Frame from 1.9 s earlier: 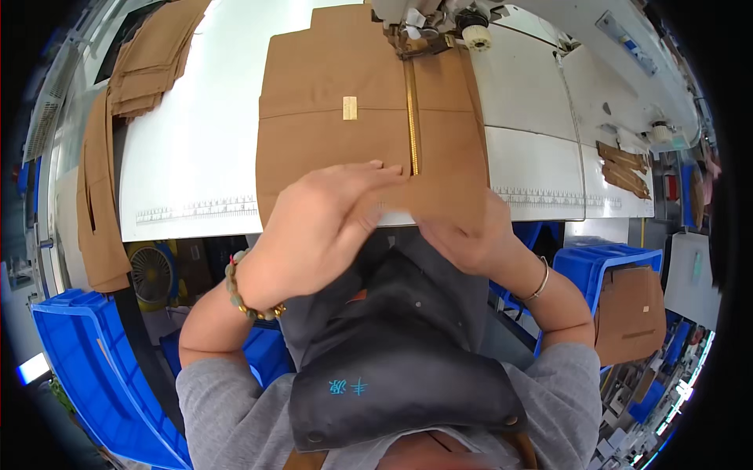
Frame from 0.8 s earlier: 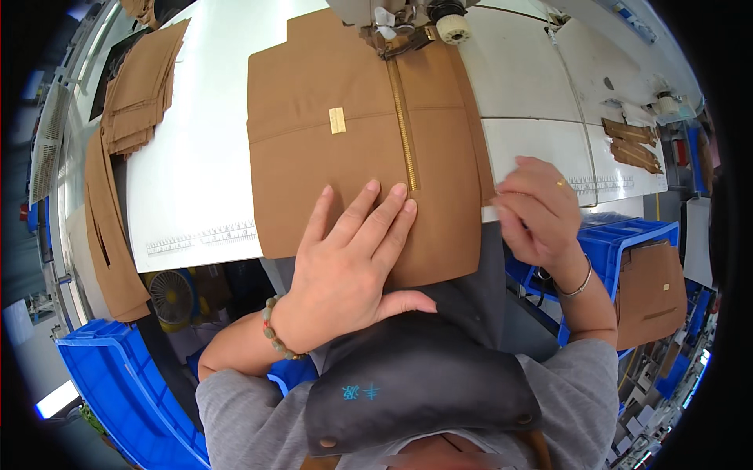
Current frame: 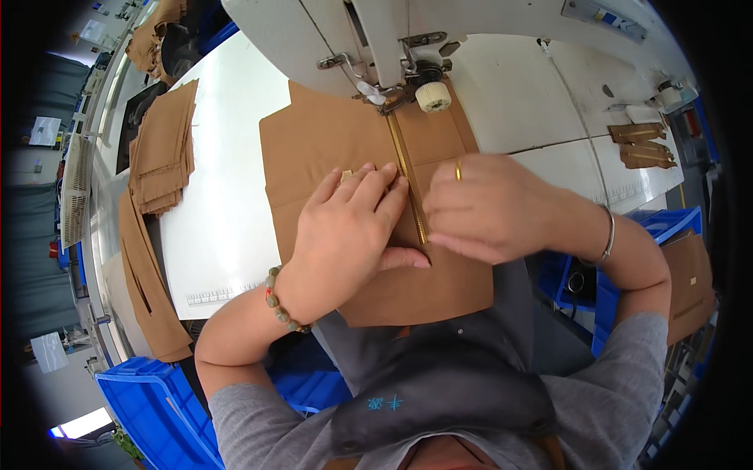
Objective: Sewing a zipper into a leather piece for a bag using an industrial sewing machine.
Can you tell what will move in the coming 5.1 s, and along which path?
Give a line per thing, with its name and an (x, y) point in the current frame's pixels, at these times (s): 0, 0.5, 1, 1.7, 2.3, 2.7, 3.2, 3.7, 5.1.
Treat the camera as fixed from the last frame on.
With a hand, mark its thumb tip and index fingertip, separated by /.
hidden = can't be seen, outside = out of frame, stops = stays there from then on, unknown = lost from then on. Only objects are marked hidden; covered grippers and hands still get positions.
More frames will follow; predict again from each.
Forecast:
brown leather panel with gold zipper: (374, 179) (372, 181) (373, 186) (363, 145) (366, 139) (365, 137) (360, 124) (361, 123) (348, 103)
left hand: (413, 262)/(398, 181) (423, 263)/(397, 180) (422, 262)/(398, 178) (407, 217)/(386, 131) (409, 218)/(381, 133) (409, 220)/(387, 135) (405, 197)/(383, 122) (407, 222)/(395, 169) (406, 186)/(387, 133)
right hand: (441, 239)/(445, 225) (424, 189)/(426, 174) (438, 214)/(425, 174) (425, 195)/(412, 146) (431, 210)/(407, 151) (431, 209)/(406, 150) (420, 189)/(402, 134) (434, 210)/(424, 177) (425, 178)/(406, 133)

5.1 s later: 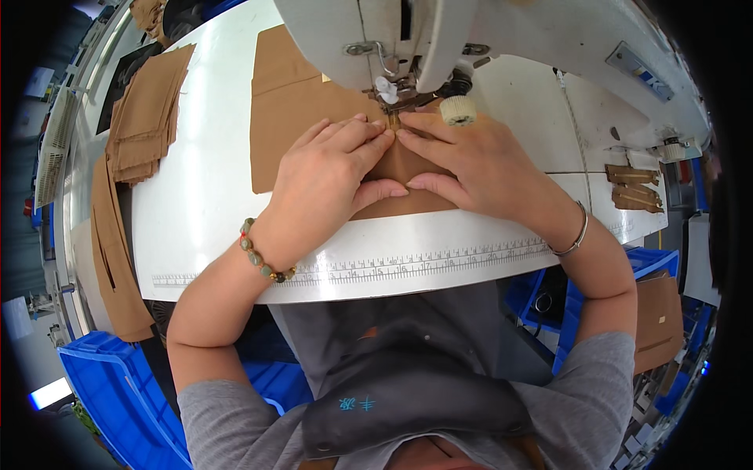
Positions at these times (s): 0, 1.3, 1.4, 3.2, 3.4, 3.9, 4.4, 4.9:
brown leather panel with gold zipper: (351, 94) (344, 90) (343, 90) (470, 87) (475, 88) (475, 87) (470, 87) (467, 87)
left hand: (397, 190)/(386, 133) (396, 182)/(386, 130) (396, 178)/(387, 127) (375, 137)/(357, 98) (387, 152)/(368, 111) (385, 172)/(393, 139) (371, 164)/(391, 136) (395, 154)/(415, 120)
right hand: (417, 184)/(406, 136) (415, 170)/(407, 130) (414, 166)/(406, 127) (459, 244)/(450, 191) unknown

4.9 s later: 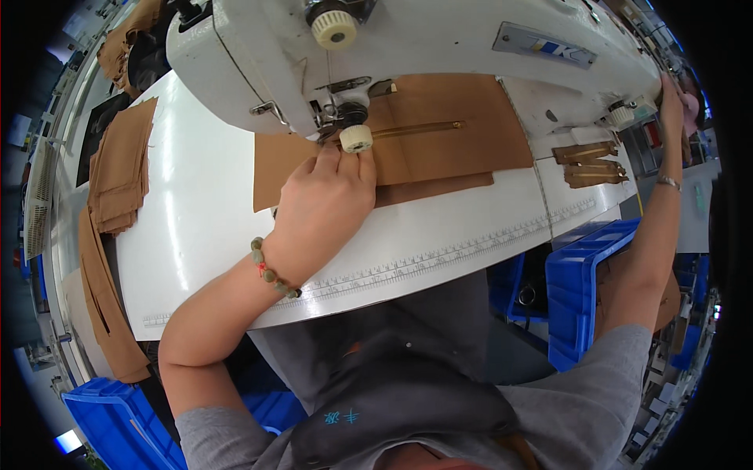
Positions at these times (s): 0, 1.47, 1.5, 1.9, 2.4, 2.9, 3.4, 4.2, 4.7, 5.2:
brown leather panel with gold zipper: (398, 106) (403, 120) (408, 122) (409, 119) (380, 120) (381, 121) (378, 122) (385, 117) (378, 116) (385, 118)
left hand: (340, 181)/(353, 146) (320, 189)/(341, 157) (319, 185)/(341, 154) (321, 189)/(341, 161) (293, 184)/(295, 158) (308, 135)/(317, 109) (308, 139)/(316, 112) (301, 118)/(303, 104) (303, 179)/(312, 150) (328, 193)/(327, 158)
right hand: (660, 78)/(658, 69) (540, 198)/(554, 184) (533, 208)/(548, 189) (384, 194)/(362, 163) (380, 162)/(365, 150) (378, 164)/(365, 152) (382, 183)/(368, 164) (374, 192)/(362, 157) (383, 154)/(377, 132) (372, 208)/(360, 146)

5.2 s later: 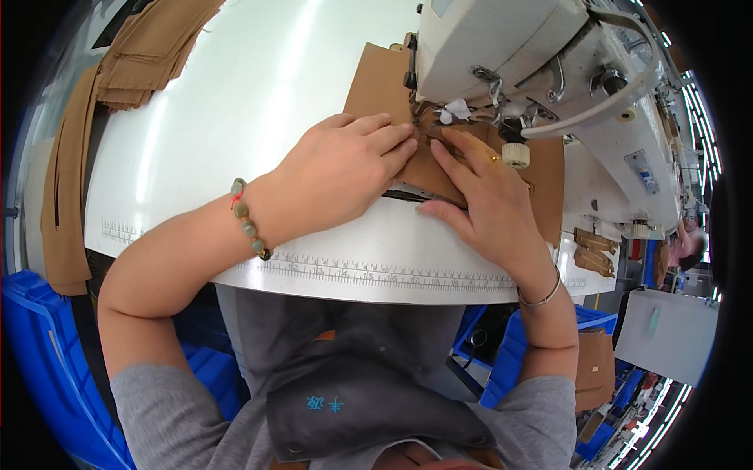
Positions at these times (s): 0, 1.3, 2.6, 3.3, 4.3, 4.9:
brown leather panel with gold zipper: (480, 135) (478, 134) (482, 129) (487, 128) (490, 123) (490, 122)
right hand: (423, 208)/(439, 145) (690, 202)/(687, 203) (670, 248)/(668, 241) (409, 176)/(423, 149) (410, 166)/(420, 138) (412, 166)/(422, 138)

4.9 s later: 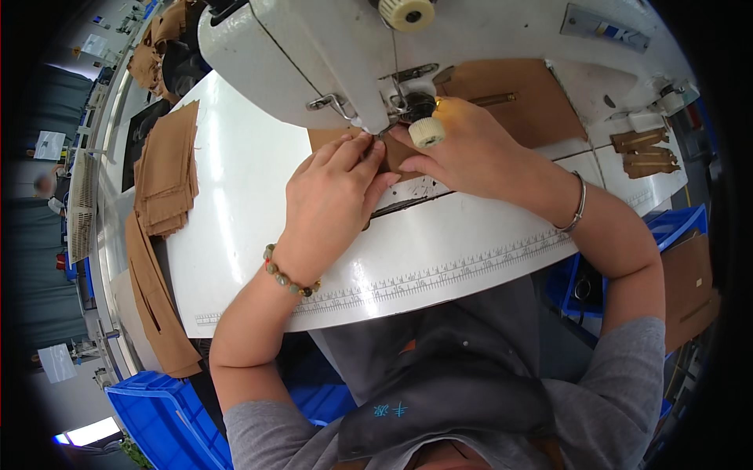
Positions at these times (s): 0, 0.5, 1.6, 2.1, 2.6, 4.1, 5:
brown leather panel with gold zipper: (453, 85) (443, 210) (453, 204) (452, 205) (451, 200) (439, 206) (445, 197)
left hand: (390, 177)/(376, 148) (381, 190)/(373, 155) (401, 220)/(383, 163) (402, 225)/(385, 157) (404, 221)/(385, 155) (407, 295)/(410, 280) (412, 312)/(409, 310)
right hand: (408, 168)/(403, 138) (422, 215)/(429, 180) (424, 217)/(405, 140) (427, 234)/(402, 149) (423, 229)/(405, 146) (481, 321)/(442, 282) (533, 278)/(507, 208)

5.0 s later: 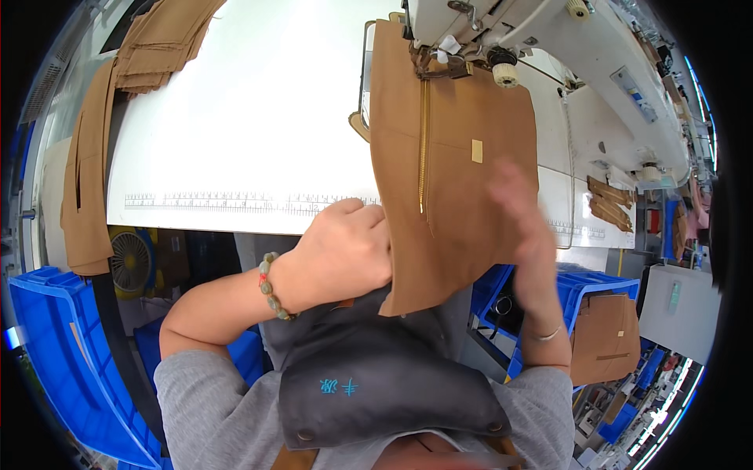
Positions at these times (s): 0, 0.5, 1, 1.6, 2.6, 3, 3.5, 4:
left hand: (380, 251)/(379, 246) (410, 250)/(405, 258) (405, 256)/(402, 256) (392, 260)/(396, 253) (385, 268)/(397, 241) (384, 274)/(387, 248) (349, 204)/(359, 171) (391, 226)/(400, 148)
right hand: (521, 240)/(502, 182) (537, 193)/(523, 172) (529, 179)/(518, 160) (504, 115)/(491, 105) (481, 213)/(471, 205) (476, 225)/(480, 195) (397, 267)/(397, 213) (420, 206)/(426, 152)

